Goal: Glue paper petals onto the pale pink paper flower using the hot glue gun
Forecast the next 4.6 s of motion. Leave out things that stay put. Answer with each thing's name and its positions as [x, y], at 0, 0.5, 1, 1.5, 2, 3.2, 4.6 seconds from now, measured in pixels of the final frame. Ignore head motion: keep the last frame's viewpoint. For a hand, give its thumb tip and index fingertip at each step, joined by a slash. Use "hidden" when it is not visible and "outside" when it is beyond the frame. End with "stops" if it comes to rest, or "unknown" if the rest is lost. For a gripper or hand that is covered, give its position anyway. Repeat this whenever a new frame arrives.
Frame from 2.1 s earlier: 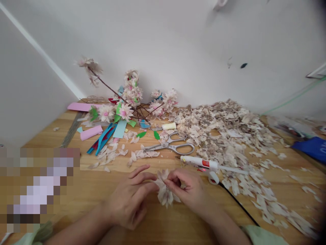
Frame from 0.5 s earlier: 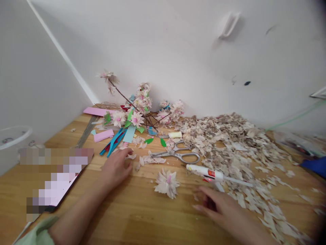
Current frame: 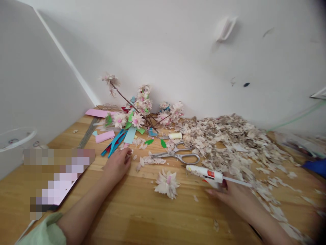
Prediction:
white hot glue gun: [208, 174] [207, 174] [206, 174] [211, 170] [204, 163] [192, 181] [195, 178]
small pale paper petal: hidden hidden hidden hidden hidden [144, 159] [148, 167]
left hand: [129, 159]/[132, 155] [129, 152]/[124, 146] [125, 148]/[124, 145] [131, 153]/[128, 144] [129, 161]/[136, 150] [147, 161]/[141, 153] [148, 167]/[147, 158]
right hand: [208, 187]/[219, 186] [200, 178]/[201, 178] [199, 178]/[199, 174] [202, 175]/[200, 171] [195, 169]/[194, 164] [182, 183]/[186, 186] [184, 178]/[186, 183]

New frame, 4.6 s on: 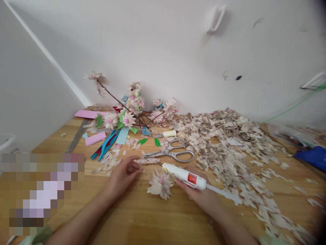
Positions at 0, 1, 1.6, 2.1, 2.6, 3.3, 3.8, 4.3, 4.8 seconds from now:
white hot glue gun: [187, 177] [185, 182] [185, 185] [185, 186] [184, 186] [186, 185] [194, 167] stops
small pale paper petal: [141, 168] [148, 176] [149, 178] [149, 179] [149, 179] [149, 178] [147, 176] [147, 178] [151, 186]
left hand: [140, 169]/[139, 159] [151, 177]/[145, 161] [152, 179]/[147, 163] [153, 179]/[148, 163] [153, 180]/[148, 164] [152, 178]/[148, 163] [151, 176]/[147, 163] [150, 179]/[145, 164] [146, 184]/[151, 169]
right hand: [177, 178]/[179, 182] [174, 185]/[183, 190] [174, 185]/[186, 194] [174, 186]/[187, 195] [174, 185]/[188, 195] [177, 184]/[189, 194] [187, 172]/[187, 170] [192, 178]/[195, 173] [166, 186]/[164, 178]

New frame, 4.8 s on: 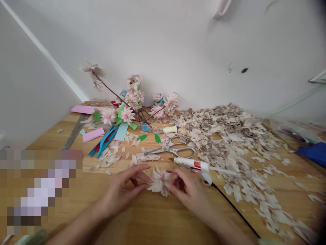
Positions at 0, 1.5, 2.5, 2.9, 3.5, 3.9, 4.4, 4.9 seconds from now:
pale pink paper flower: [161, 182] [164, 185] [169, 190] [167, 189] [165, 188] [166, 188] [165, 185] [166, 184]
left hand: [147, 182]/[151, 166] [150, 188]/[163, 183] [155, 192]/[169, 186] [142, 198]/[161, 181] [144, 201]/[164, 189] [143, 201]/[163, 189] [143, 198]/[163, 186] [144, 198]/[164, 186]
right hand: [167, 183]/[165, 175] [169, 177]/[170, 184] [171, 179]/[169, 186] [171, 177]/[172, 186] [170, 178]/[171, 187] [171, 178]/[171, 186] [172, 177]/[170, 184] [172, 177]/[170, 183]

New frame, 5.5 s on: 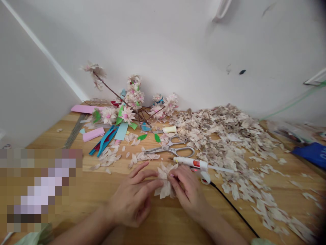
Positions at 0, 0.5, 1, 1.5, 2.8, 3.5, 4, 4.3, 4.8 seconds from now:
pale pink paper flower: [167, 182] [166, 182] [166, 182] [166, 182] [170, 185] [167, 185] [166, 179] [170, 175] [171, 176]
left hand: [145, 197]/[164, 185] [145, 197]/[165, 186] [144, 196]/[164, 185] [144, 196]/[163, 185] [138, 161]/[154, 161] [159, 188]/[158, 182] [152, 173]/[147, 173] [155, 193]/[149, 190] [139, 173]/[139, 169]
right hand: [172, 176]/[170, 181] [171, 177]/[169, 182] [171, 177]/[169, 183] [171, 177]/[169, 182] [171, 178]/[165, 176] [164, 179]/[163, 177] [166, 174]/[164, 173] [171, 173]/[169, 168] [173, 174]/[170, 168]

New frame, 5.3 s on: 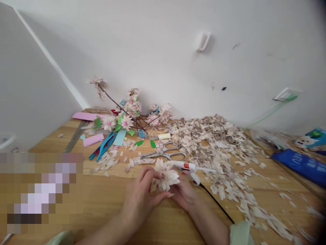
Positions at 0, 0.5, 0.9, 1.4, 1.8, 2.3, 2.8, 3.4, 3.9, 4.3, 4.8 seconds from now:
pale pink paper flower: [166, 176] [166, 175] [165, 175] [174, 172] [172, 177] [173, 178] [172, 177] [173, 177] [173, 177] stops
left hand: [170, 191]/[161, 180] [166, 184]/[159, 186] [151, 168]/[145, 176] [130, 178]/[127, 181] [160, 171]/[159, 181] [149, 167]/[147, 178] [129, 153]/[125, 161] [157, 175]/[155, 184] [144, 169]/[139, 180] [168, 193]/[164, 203] [145, 179]/[140, 191]
right hand: [167, 176]/[164, 172] [167, 175]/[166, 173] [166, 173]/[167, 173] [174, 168]/[171, 164] [171, 170]/[165, 168] [173, 172]/[167, 168] [172, 172]/[166, 166] [172, 170]/[167, 170] [173, 171]/[168, 169] [171, 172]/[171, 173] [173, 172]/[168, 171]

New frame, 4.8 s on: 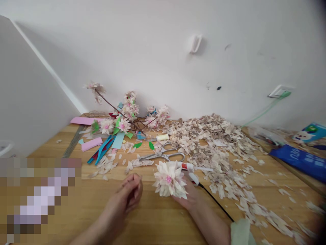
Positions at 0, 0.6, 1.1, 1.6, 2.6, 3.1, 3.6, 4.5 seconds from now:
pale pink paper flower: [170, 180] [169, 180] [167, 181] [163, 188] [165, 193] stops
left hand: [142, 181]/[138, 193] [151, 191]/[144, 199] [102, 153]/[96, 159] [98, 146]/[93, 158] [134, 162]/[152, 169] [135, 165]/[152, 175] [148, 174]/[169, 186] [153, 186]/[171, 192]
right hand: [171, 173]/[166, 172] [169, 176]/[166, 174] [169, 175]/[163, 170] [163, 179]/[164, 175] [159, 166]/[159, 175] [221, 169]/[228, 188] [179, 196]/[180, 201] [181, 202]/[179, 211]

